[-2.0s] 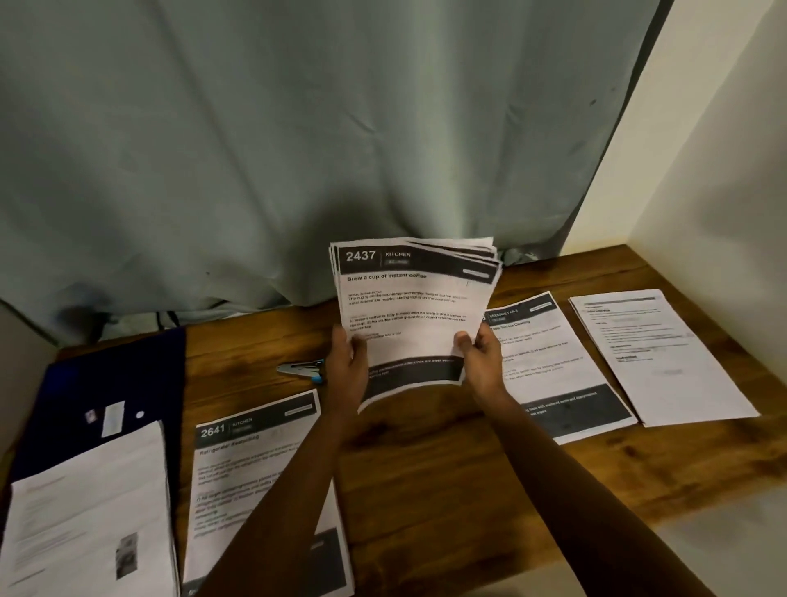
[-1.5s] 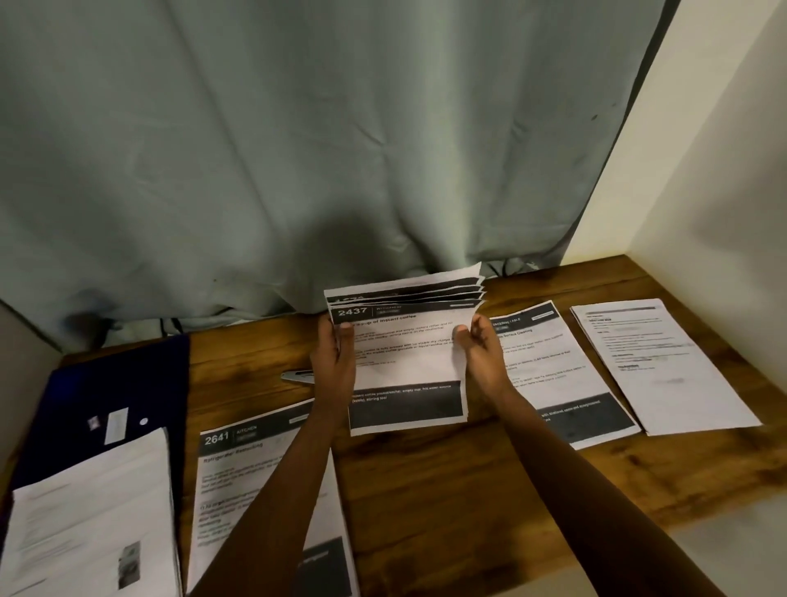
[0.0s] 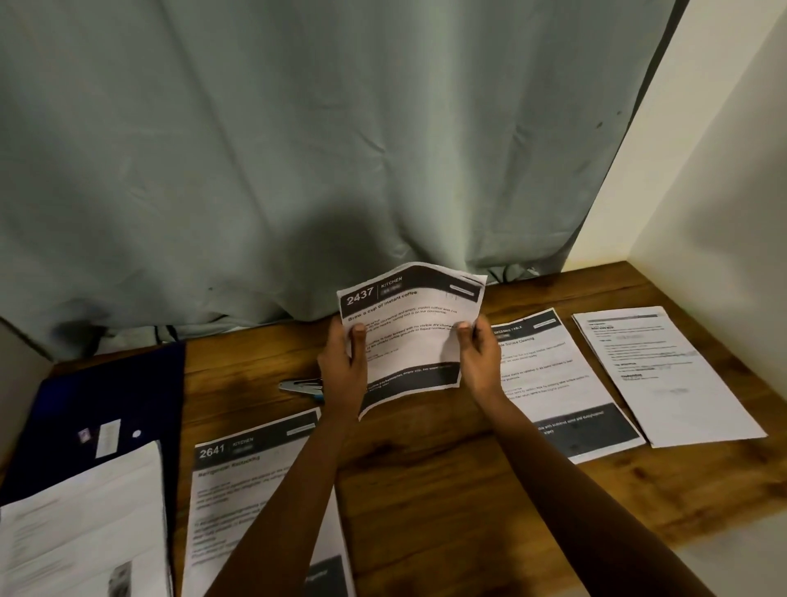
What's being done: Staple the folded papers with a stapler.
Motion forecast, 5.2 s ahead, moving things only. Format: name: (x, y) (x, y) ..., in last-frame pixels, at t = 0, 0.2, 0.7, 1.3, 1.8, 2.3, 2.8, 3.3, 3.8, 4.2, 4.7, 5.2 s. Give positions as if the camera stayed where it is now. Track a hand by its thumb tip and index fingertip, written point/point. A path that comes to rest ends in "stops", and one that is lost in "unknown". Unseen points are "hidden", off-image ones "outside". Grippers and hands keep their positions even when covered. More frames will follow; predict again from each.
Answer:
paper stack headed 2437: (411, 335) (412, 336) (419, 401) (424, 471) (421, 482) (418, 482) (414, 485) (402, 490) (413, 486) stops
small blue and silver stapler: (303, 388) (303, 388) (303, 388) (303, 388) (303, 388) (303, 388) (303, 388) (308, 385) (348, 372) (373, 357) (352, 386) (344, 392)
left hand: (364, 325)/(356, 316) (360, 328)/(351, 320) (359, 368)/(361, 361) (341, 392)/(352, 383) (336, 404)/(346, 404) (334, 415)/(335, 404) (328, 421)/(329, 411) (326, 422)/(328, 414) (327, 424)/(329, 413) (328, 421)/(328, 409) (329, 418)/(331, 407) (331, 414)/(329, 406)
right hand: (461, 321)/(459, 318) (462, 322)/(459, 317) (463, 356)/(456, 355) (458, 414)/(457, 416) (406, 384)/(392, 352) (379, 393)/(375, 395) (335, 383)/(319, 360) (322, 392)/(319, 374) (359, 374)/(355, 362) (379, 359)/(371, 347) (349, 393)/(342, 375) (343, 400)/(337, 390)

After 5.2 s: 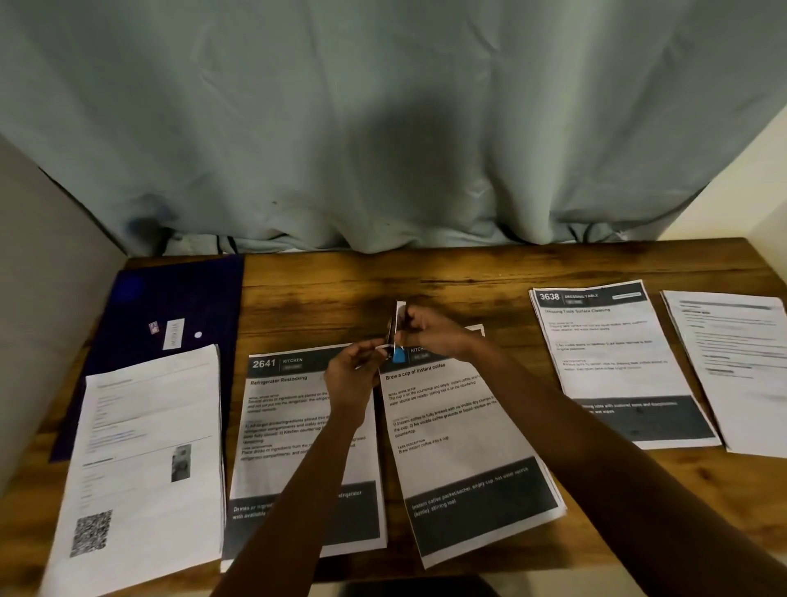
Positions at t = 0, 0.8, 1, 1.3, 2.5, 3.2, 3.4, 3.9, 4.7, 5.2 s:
paper stack headed 2437: (461, 438) (459, 434) (457, 432) (460, 432) (452, 411) stops
paper stack headed 3638: (617, 361) (617, 361) (617, 361) (617, 361) (617, 361) (617, 361) (617, 361) (610, 363) (671, 284) (677, 294)
small blue and silver stapler: (398, 331) (403, 329) (406, 316) (467, 291) (507, 326) stops
left hand: (382, 351)/(381, 342) (395, 355)/(394, 358) (397, 361)/(392, 354) (399, 353)/(396, 359) (394, 333)/(385, 330) (490, 362)/(479, 332) (535, 368)/(517, 338) (588, 376)/(565, 356) (609, 300)/(605, 290) (639, 259)/(638, 248)
right hand: (396, 339)/(390, 329) (399, 337)/(396, 325) (402, 323)/(400, 307) (463, 299)/(469, 288) (507, 373)/(506, 364) (595, 367)/(616, 348) (638, 370)/(660, 350) (652, 366)/(674, 354) (711, 318)/(710, 300) (738, 286)/(734, 265)

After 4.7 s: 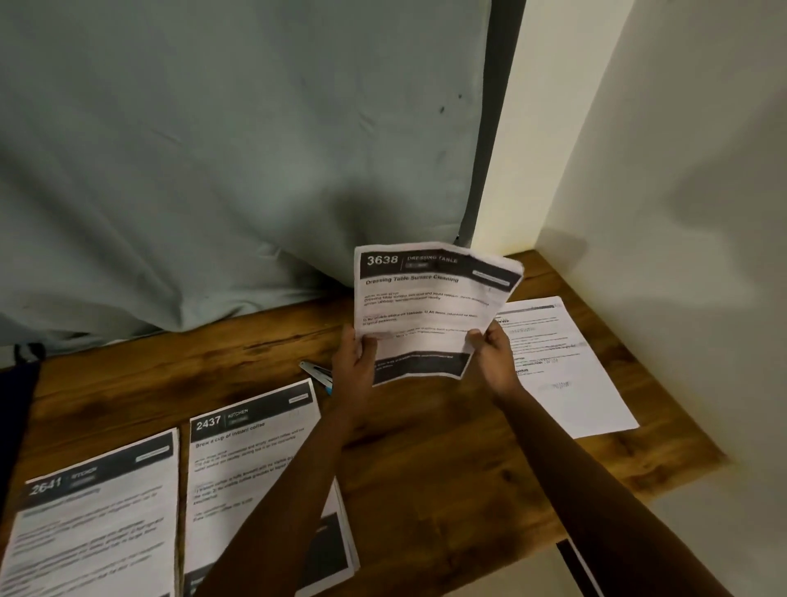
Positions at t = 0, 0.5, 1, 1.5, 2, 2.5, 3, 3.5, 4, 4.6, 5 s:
paper stack headed 3638: (425, 311) (412, 323) (420, 334) (418, 439) (418, 454) stops
small blue and silver stapler: (317, 374) (317, 374) (317, 374) (317, 374) (317, 374) (317, 374) (314, 371) (344, 361) (347, 350) (344, 371) (348, 368)
left hand: (372, 337)/(370, 329) (365, 301)/(363, 291) (350, 270)/(369, 261) (340, 361)/(351, 363) (340, 379)/(349, 379) (327, 394)/(330, 383) (323, 401)/(327, 393) (327, 398)/(328, 388) (332, 386)/(332, 386) (335, 385)/(333, 380) (351, 395)/(345, 395)
right hand: (471, 333)/(471, 316) (463, 304)/(463, 286) (466, 282)/(457, 276) (440, 364)/(437, 373) (389, 365)/(381, 363) (381, 367)/(375, 370) (335, 372)/(315, 380) (352, 363)/(344, 348) (351, 355)/(340, 342) (345, 376)/(338, 367) (348, 374)/(340, 365)

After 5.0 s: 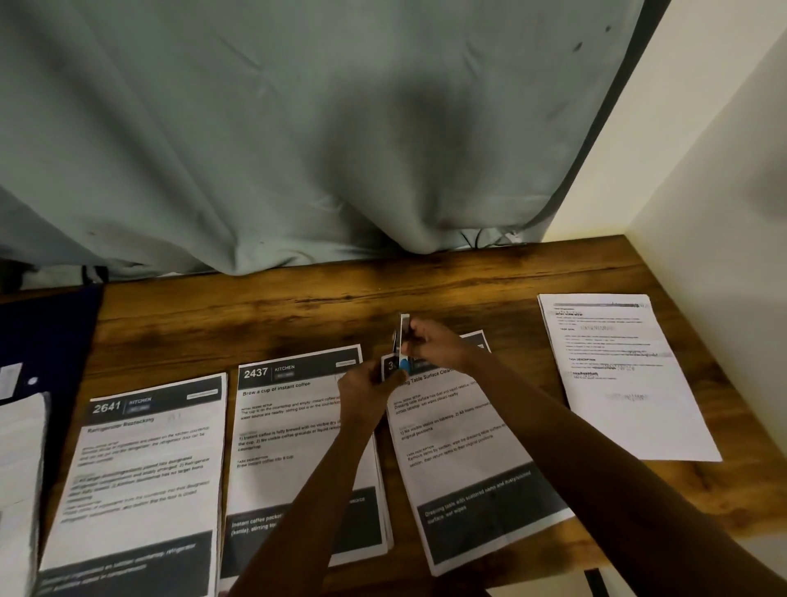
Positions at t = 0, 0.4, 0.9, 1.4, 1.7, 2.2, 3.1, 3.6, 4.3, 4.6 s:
paper stack headed 3638: (464, 444) (462, 441) (459, 436) (464, 432) (460, 427) stops
white paper stack with scribbled text: (621, 373) (621, 373) (621, 373) (621, 373) (621, 373) (606, 380) (632, 341) (644, 324) (666, 331) (676, 332)
small blue and silver stapler: (403, 343) (404, 342) (502, 316) (520, 345) stops
left hand: (403, 372)/(396, 370) (403, 374)/(395, 369) (393, 359)/(394, 368) (418, 356)/(392, 329) (500, 371)/(485, 341) (586, 413)/(571, 393) (607, 347)/(601, 334) (652, 292)/(608, 283) (728, 279)/(685, 257) (729, 268)/(693, 261)
right hand: (403, 349)/(395, 338) (405, 345)/(397, 331) (500, 327)/(511, 333) (526, 333)/(542, 330) (633, 369)/(670, 363) (631, 403)/(694, 396) (688, 378)/(688, 366) (712, 333)/(713, 307) (759, 313)/(756, 292) outside

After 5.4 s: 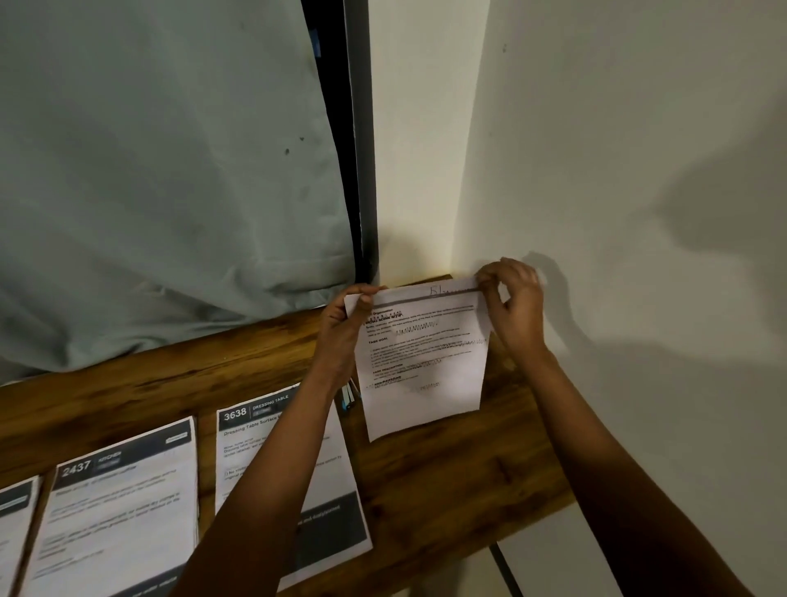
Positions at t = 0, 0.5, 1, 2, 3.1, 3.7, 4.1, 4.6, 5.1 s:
white paper stack with scribbled text: (422, 357) (445, 414) (438, 448) (442, 457) (443, 472) stops
small blue and silver stapler: (348, 395) (348, 395) (348, 395) (348, 395) (347, 380) (375, 354) (376, 363) (374, 374) (375, 377)
left hand: (368, 299)/(379, 297) (372, 331)/(373, 324) (368, 375)/(372, 356) (361, 384)/(373, 380) (351, 408)/(356, 399) (354, 403)/(359, 394) (356, 398)/(358, 390) (358, 395)/(360, 390) (380, 398)/(368, 395)
right hand: (488, 277)/(478, 277) (473, 303)/(465, 309) (462, 358)/(457, 358) (457, 367)/(454, 367) (366, 381)/(341, 385) (374, 359)/(374, 344) (382, 365)/(369, 351) (376, 378)/(367, 367) (378, 381)/(367, 371)

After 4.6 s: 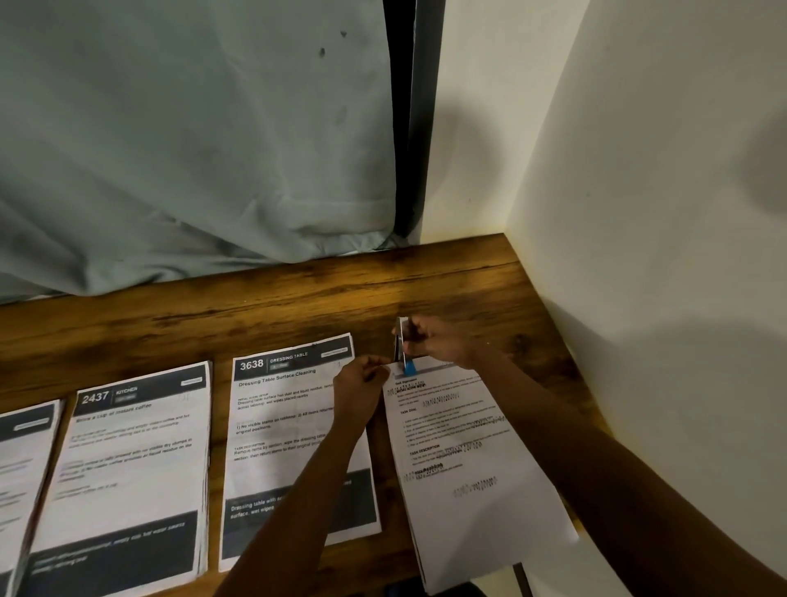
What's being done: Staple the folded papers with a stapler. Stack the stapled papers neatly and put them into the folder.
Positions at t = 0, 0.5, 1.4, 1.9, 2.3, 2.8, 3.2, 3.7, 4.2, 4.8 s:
white paper stack with scribbled text: (470, 462) (469, 460) (465, 455) (461, 451) (459, 438) (452, 426) (463, 413) stops
small blue and silver stapler: (403, 346) (405, 349) (450, 302) (513, 341) (522, 354) (522, 354) (522, 354) (522, 354) hidden hidden
left hand: (383, 367)/(386, 361) (408, 375)/(394, 368) (397, 368)/(394, 369) (392, 365)/(390, 370) (392, 353)/(379, 338) (338, 413)/(313, 381) (286, 442)/(275, 397) (75, 501)/(45, 471) (18, 542)/outside outside
right hand: (406, 351)/(397, 335) (407, 354)/(396, 341) (449, 312)/(445, 291) (513, 348)/(516, 346) (453, 393)/(466, 355) (440, 401)/(447, 363) (369, 396)/(382, 359) (146, 496)/(145, 440) (111, 527)/(113, 470) outside/(8, 493)

